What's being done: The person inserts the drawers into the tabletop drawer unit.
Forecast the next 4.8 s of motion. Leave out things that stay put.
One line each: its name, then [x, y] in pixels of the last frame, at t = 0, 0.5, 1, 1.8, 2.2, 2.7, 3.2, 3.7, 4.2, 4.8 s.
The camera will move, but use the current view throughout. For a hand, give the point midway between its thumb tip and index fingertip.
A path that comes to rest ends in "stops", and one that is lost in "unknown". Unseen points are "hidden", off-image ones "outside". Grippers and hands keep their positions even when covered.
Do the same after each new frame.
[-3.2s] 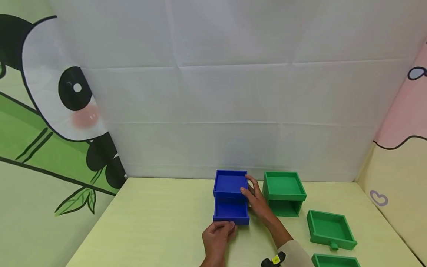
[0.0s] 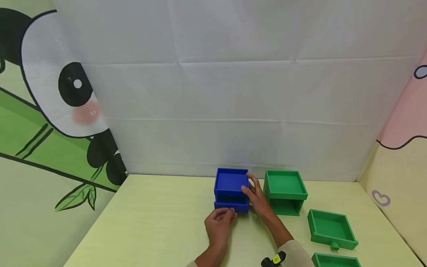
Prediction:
left hand: [227, 208] [227, 207] [227, 205] [226, 202] [226, 201] [226, 200] [226, 200] [225, 200] [225, 201] [221, 205]

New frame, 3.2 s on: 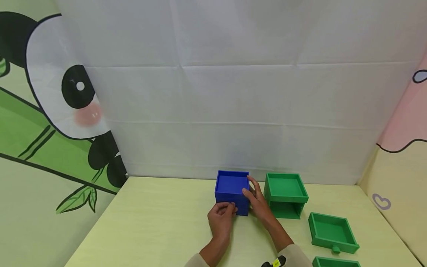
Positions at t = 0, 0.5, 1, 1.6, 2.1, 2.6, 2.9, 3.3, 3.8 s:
left hand: [227, 202] [226, 203] [226, 203] [222, 208] [238, 202] [255, 203] [260, 202] [262, 198] [264, 185]
right hand: [240, 182] [240, 181] [240, 181] [243, 187] [256, 196] [273, 208] [277, 214] [288, 224] [302, 241]

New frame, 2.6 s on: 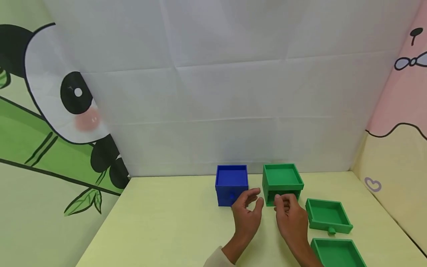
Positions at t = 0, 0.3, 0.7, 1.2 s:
left hand: [254, 193] [259, 192] [260, 188] [262, 176]
right hand: [271, 196] [275, 202] [286, 211] [299, 225]

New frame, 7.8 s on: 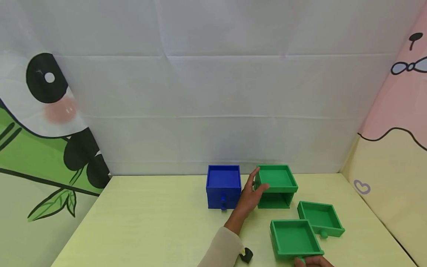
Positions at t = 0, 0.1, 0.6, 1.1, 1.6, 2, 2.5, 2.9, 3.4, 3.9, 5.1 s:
green plastic drawer: hidden [293, 237] [286, 229] [282, 225] [280, 220] [282, 217] [280, 213] stops

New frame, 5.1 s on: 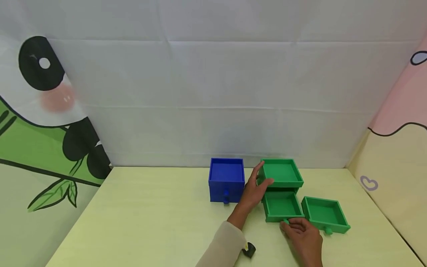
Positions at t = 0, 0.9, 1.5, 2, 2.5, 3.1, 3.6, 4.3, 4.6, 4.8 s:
green plastic drawer: [282, 205] [281, 202] [280, 199] [280, 196] [279, 195] [279, 195] [279, 194] [279, 199] stops
right hand: [278, 221] [277, 215] [274, 210] [273, 206] [273, 203] [272, 202] [272, 199] [273, 205] [273, 210] [278, 212]

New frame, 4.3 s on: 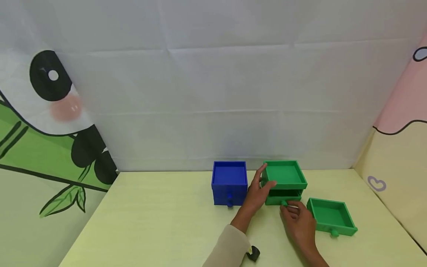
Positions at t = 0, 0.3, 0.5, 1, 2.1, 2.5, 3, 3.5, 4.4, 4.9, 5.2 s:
green plastic drawer: [332, 216] [332, 216] [332, 216] [332, 216] [332, 216] [332, 216] [330, 215] [330, 214] [329, 217] [327, 216] [322, 216]
right hand: [277, 203] [278, 209] [283, 210] [296, 207] [334, 234] [331, 237] [326, 235] [325, 232] [321, 234] [318, 232] [314, 231]

